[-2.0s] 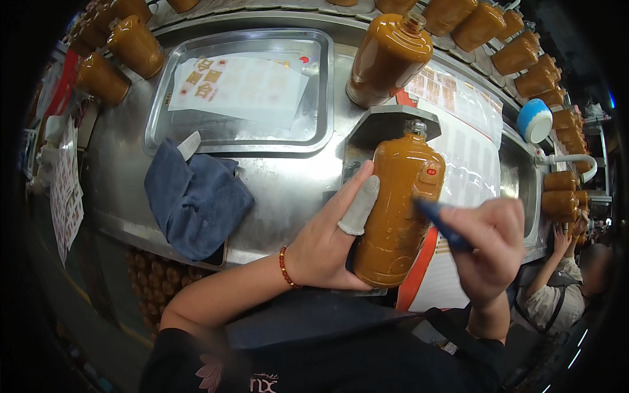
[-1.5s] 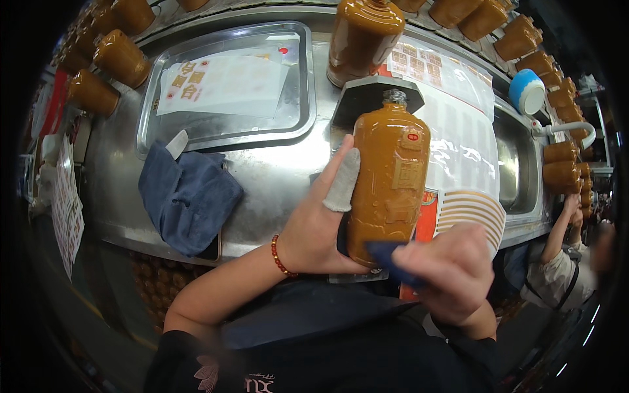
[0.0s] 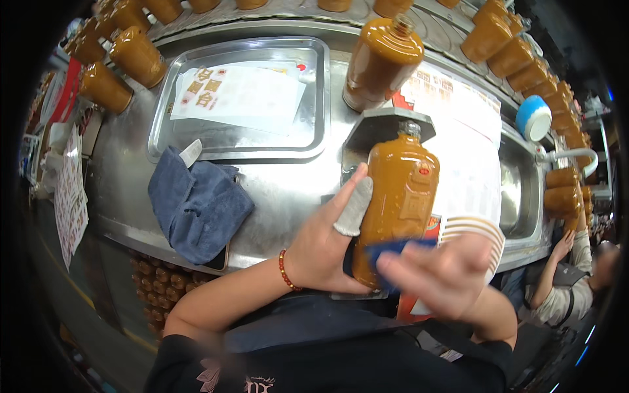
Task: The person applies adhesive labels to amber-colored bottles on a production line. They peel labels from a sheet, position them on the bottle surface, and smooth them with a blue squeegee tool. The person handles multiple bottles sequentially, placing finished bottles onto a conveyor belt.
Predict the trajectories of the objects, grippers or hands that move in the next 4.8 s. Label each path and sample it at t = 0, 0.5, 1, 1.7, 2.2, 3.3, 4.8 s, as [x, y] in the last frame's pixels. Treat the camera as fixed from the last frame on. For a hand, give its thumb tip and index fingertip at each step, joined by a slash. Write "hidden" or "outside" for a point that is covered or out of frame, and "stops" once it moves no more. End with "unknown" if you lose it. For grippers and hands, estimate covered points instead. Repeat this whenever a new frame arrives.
amber bottle with gold characters: [397, 207] [395, 211] [392, 212] [393, 212] [395, 211] [389, 212] [385, 213]
blue squeegee: [397, 255] [408, 244] [424, 233] [428, 217] [409, 244] [462, 166] [473, 155]
left hand: [377, 282]/[373, 175] [376, 287]/[364, 177] [374, 287]/[365, 182] [375, 287]/[367, 183] [379, 289]/[366, 179] [375, 287]/[363, 174] [368, 290]/[361, 180]
right hand: [420, 248]/[408, 242] [421, 236]/[409, 217] [434, 245]/[421, 225] [434, 242]/[418, 221] [433, 252]/[415, 230] [448, 175]/[449, 156] [463, 162]/[469, 145]

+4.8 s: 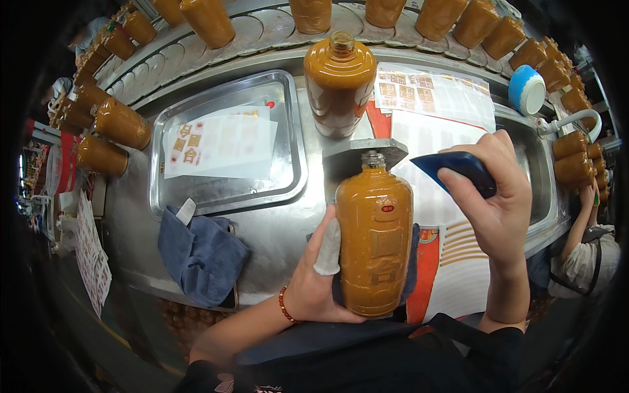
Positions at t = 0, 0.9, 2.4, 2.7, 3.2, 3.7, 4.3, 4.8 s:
blue squeegee: [456, 170] [449, 230] [443, 211] [429, 234] [433, 244] [427, 240] [423, 243] [427, 248]
left hand: [371, 313]/[340, 218] [367, 200]/[363, 153] [368, 195]/[370, 157] [354, 193]/[355, 148] [383, 230]/[388, 177] [377, 220]/[381, 166] [385, 222]/[380, 173] [381, 212]/[376, 174]
right hand: [445, 179]/[450, 160] [444, 233]/[444, 219] [441, 165]/[419, 184] [398, 215]/[404, 199] [409, 218]/[415, 213] [403, 206]/[409, 202] [402, 204]/[402, 195] [397, 214]/[395, 173]

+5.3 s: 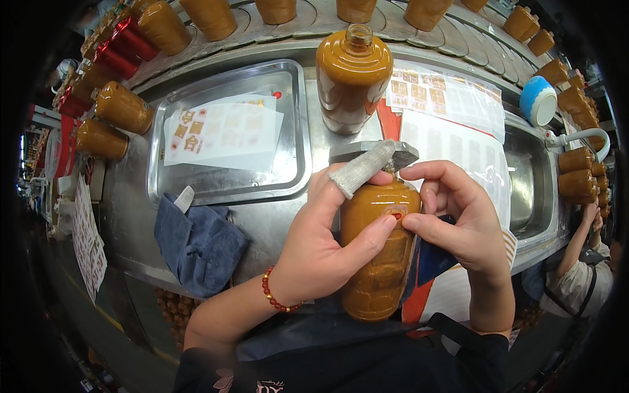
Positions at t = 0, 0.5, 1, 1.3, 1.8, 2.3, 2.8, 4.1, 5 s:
blue squeegee: [433, 256] [434, 255] [444, 229] [435, 204] [453, 190] [469, 205] [446, 228] [476, 208] [421, 248]
left hand: [374, 225]/[372, 160] [371, 224]/[375, 165] [370, 223]/[371, 164] [373, 227]/[366, 155] [355, 231]/[357, 169] [396, 281]/[380, 234] [372, 251]/[356, 189] [384, 256]/[382, 223] [384, 290]/[356, 191]
right hand: [402, 224]/[401, 175] [401, 225]/[398, 175] [427, 177]/[411, 167] [431, 210]/[428, 158] [439, 197]/[446, 175] [461, 206]/[466, 182] [436, 233]/[439, 214] [468, 211]/[474, 193] [427, 270]/[413, 244]

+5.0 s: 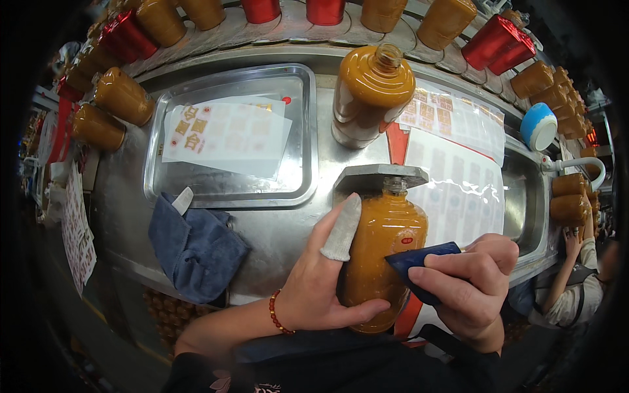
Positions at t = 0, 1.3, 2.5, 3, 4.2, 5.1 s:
blue squeegee: [425, 268] [401, 303] [447, 245] [440, 300] [476, 191] [503, 250]
translucent white cover sheet: [455, 187] [455, 187] [455, 187] [455, 187] [454, 194] [459, 206]
left hand: [383, 304]/[365, 209] [387, 325]/[367, 221] [378, 332]/[366, 233] [360, 330]/[367, 278] [359, 317]/[342, 277] [347, 311]/[333, 276]
right hand: [427, 288]/[419, 265] [413, 317]/[395, 307] [436, 246]/[445, 231] [433, 300]/[443, 284] [460, 156]/[460, 169] [499, 224]/[498, 229]

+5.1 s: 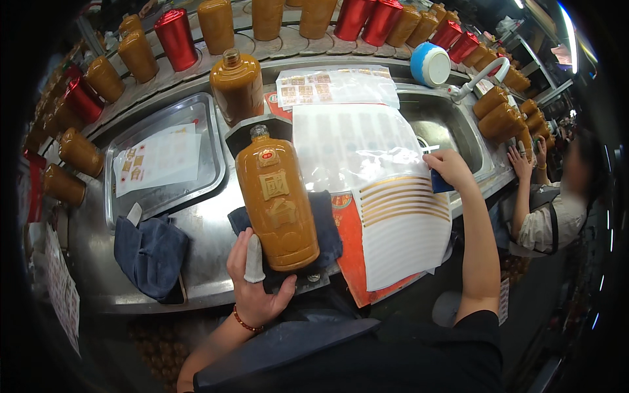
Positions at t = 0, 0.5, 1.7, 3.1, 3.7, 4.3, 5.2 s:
blue squeegee: [441, 181] [478, 246] [460, 284] [442, 175] [522, 124] [512, 261] [432, 137]
translucent white cover sheet: [357, 147] [357, 149] [357, 149] [358, 148] [491, 114] [502, 263] hidden
white sheet with curved gold stripes: [405, 230] [405, 230] [415, 247] [406, 242] stops
right hand: [423, 158]/[428, 165] [471, 221]/[467, 228] [457, 260]/[454, 259] [427, 150]/[427, 147] [544, 92]/[545, 82] [530, 247]/[529, 246] [408, 126]/[411, 129]

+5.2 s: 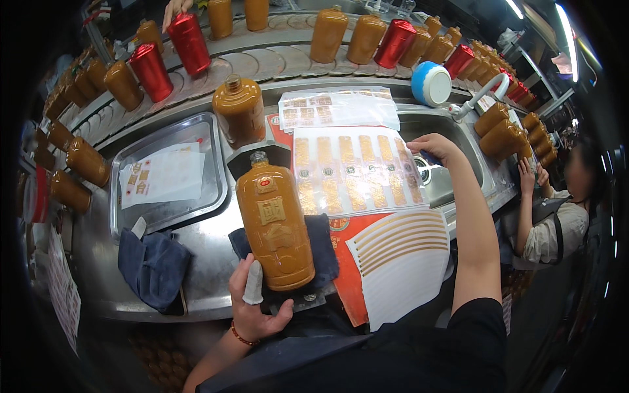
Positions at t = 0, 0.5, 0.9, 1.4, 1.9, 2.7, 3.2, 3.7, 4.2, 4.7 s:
blue squeegee: [430, 157] [428, 159] [451, 170] [462, 174] [431, 293] [355, 287] [351, 289] [348, 288] [347, 286] [354, 275]
patterned label strip with green emblem: [408, 168] [408, 168] [432, 165] [440, 166] [205, 333] [273, 273] [280, 268] stops
left hand: [289, 303]/[255, 263] [291, 302]/[259, 263] [289, 303]/[256, 263] [279, 301]/[248, 257] [337, 278]/[324, 211] [255, 270]/[257, 261] [254, 266]/[249, 245] [253, 265]/[247, 243] [254, 262]/[247, 240] [244, 253]/[226, 224]
right hand: [406, 146]/[409, 150] [402, 151]/[409, 152] [435, 163]/[437, 162] [445, 151]/[451, 154] [405, 224]/[429, 215] [334, 250]/[334, 249] [330, 247]/[329, 247] [327, 248]/[326, 245] [327, 246]/[324, 242] [337, 236]/[340, 219]

